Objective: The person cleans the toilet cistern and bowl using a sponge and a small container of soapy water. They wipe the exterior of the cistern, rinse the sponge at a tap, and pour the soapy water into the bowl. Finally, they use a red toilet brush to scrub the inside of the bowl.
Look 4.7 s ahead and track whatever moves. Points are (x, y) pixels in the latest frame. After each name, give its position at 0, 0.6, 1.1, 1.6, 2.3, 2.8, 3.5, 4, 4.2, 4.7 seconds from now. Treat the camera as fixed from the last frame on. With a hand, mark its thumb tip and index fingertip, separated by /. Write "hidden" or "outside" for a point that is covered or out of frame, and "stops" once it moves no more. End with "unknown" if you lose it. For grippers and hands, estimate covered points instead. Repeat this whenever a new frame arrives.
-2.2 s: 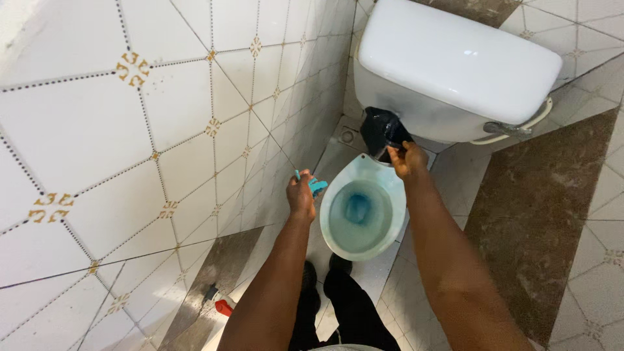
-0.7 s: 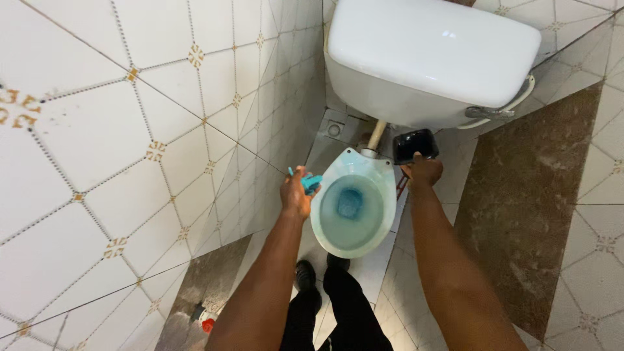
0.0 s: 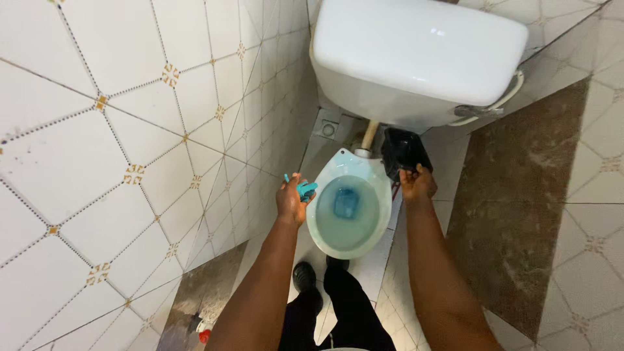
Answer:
black plastic container: (405, 152) (451, 192) (459, 212) (492, 179) (510, 170) (485, 191) (523, 41) (531, 57) (534, 50) (572, 38)
teal sponge cloth: (305, 189) (319, 188) (317, 192) (315, 198) (316, 172) (296, 191) (318, 182) (416, 124) (422, 126) (437, 106)
left hand: (296, 176)/(298, 175) (310, 172)/(312, 171) (310, 178)/(307, 175) (307, 183)/(306, 179) (318, 156)/(319, 158) (297, 179)/(291, 172) (318, 165)/(320, 163) (423, 95)/(418, 96) (433, 98)/(423, 100) (422, 75)/(442, 87)
right hand: (420, 165)/(418, 162) (461, 183)/(461, 194) (472, 212)/(464, 207) (485, 173)/(494, 176) (474, 183)/(473, 181) (462, 187)/(462, 203) (555, 50)/(548, 60) (539, 90)/(548, 82) (556, 83)/(573, 76) (458, 108)/(463, 88)

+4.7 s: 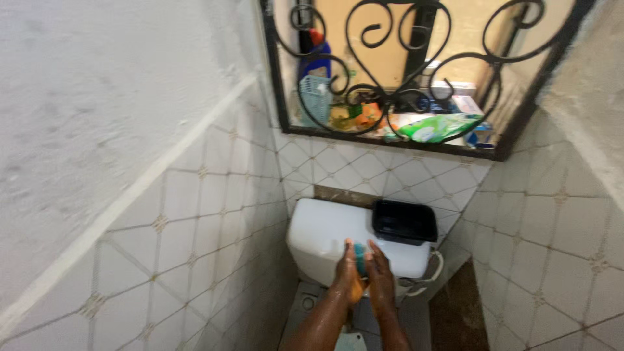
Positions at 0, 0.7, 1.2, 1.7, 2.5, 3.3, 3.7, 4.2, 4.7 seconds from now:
teal sponge cloth: (360, 258) (263, 340) outside hidden hidden hidden outside (411, 194) (406, 221)
left hand: (345, 240)/(362, 248) (248, 329)/(264, 327) outside outside outside outside outside (323, 250)/(328, 254) (356, 264)/(361, 261)
right hand: (371, 258)/(372, 247) (245, 337)/(241, 339) outside outside outside outside outside (394, 189)/(429, 191) (368, 274)/(366, 263)

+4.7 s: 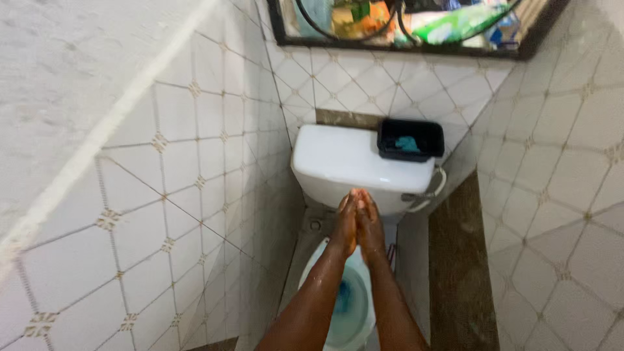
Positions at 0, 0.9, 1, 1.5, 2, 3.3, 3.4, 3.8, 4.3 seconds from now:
red toilet brush: (392, 259) (392, 259) (392, 259) (392, 259) (369, 279) (342, 261) (329, 256) (313, 276) (317, 275)
left hand: (351, 194)/(358, 190) outside outside outside outside (346, 329)/(348, 333) (338, 324)/(339, 328) (345, 339)/(347, 340) (315, 327)/(309, 313)
right hand: (363, 203)/(363, 192) outside outside (370, 308)/(373, 311) (364, 299)/(368, 299) outside/(349, 337) outside/(347, 335) outside/(347, 341) outside/(349, 347)

